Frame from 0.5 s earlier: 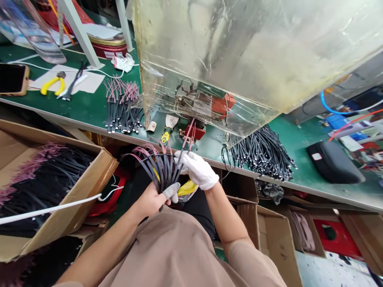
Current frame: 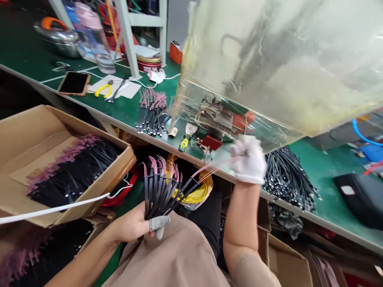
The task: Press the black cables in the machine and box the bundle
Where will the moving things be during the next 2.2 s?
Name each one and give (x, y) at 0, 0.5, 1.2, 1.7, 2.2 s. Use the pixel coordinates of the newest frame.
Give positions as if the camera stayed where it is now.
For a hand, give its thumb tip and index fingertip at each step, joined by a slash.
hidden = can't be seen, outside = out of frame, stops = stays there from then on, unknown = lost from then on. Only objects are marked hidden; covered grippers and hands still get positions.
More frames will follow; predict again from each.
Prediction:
black cable bundle with pink wire ends: (160, 194) (139, 86) (151, 108) (84, 128) (92, 158)
batch of black cables with pink wire ends: (152, 114) (152, 114) (150, 110) (84, 130) (93, 159)
left hand: (171, 217)/(165, 226) (157, 112)/(155, 113) (158, 120)/(148, 111) (109, 139)/(104, 139) (145, 148)/(140, 150)
right hand: (247, 129)/(247, 147) (203, 178)/(202, 178) (204, 180)/(203, 176) (200, 178)/(201, 174) (200, 182)/(200, 177)

